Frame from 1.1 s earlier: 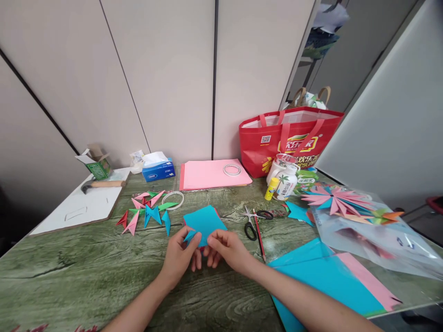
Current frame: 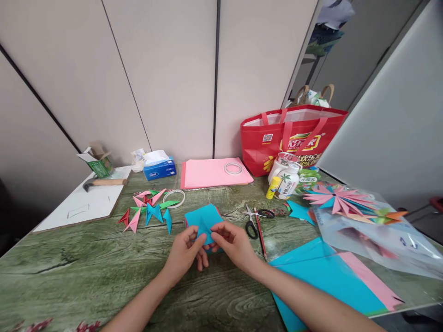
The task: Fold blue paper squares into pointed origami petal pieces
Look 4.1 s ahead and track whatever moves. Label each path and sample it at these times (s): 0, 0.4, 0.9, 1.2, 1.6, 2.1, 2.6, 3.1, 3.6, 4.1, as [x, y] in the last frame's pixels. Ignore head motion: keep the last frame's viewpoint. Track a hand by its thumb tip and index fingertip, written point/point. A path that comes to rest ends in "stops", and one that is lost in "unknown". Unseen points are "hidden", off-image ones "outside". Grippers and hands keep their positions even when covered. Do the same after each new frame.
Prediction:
small folded blue paper: [205, 234] [209, 236] [208, 240] [209, 241] [210, 239] [211, 241] [211, 240] [209, 243] [207, 243] [211, 235]
left hand: [210, 237]/[204, 242] [206, 232]/[207, 240] [207, 233]/[208, 250] [211, 239]/[206, 249] [210, 237]/[209, 249] [211, 241]/[207, 249] [210, 240]/[208, 249] [210, 239]/[206, 243] [210, 240]/[207, 244] [206, 236]/[205, 235]
right hand: [211, 235]/[212, 234] [213, 233]/[217, 236] [210, 237]/[217, 239] [209, 239]/[212, 238] [212, 235]/[215, 236] [211, 235]/[214, 235] [212, 235]/[216, 235] [210, 237]/[212, 238] [210, 238]/[208, 238] [208, 244]/[205, 228]

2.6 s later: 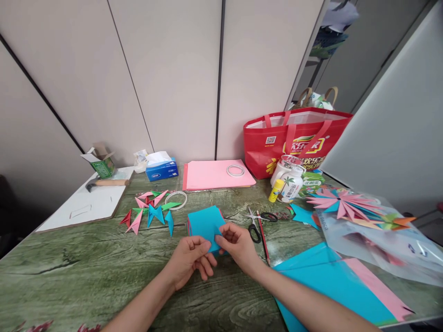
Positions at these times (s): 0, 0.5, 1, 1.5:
left hand: [213, 243]/[210, 252] [213, 242]/[209, 246] [213, 243]/[210, 247] [209, 239]/[208, 238]
right hand: [215, 238]/[219, 238] [213, 240]/[215, 241] [213, 241]/[211, 241] [211, 247]/[208, 231]

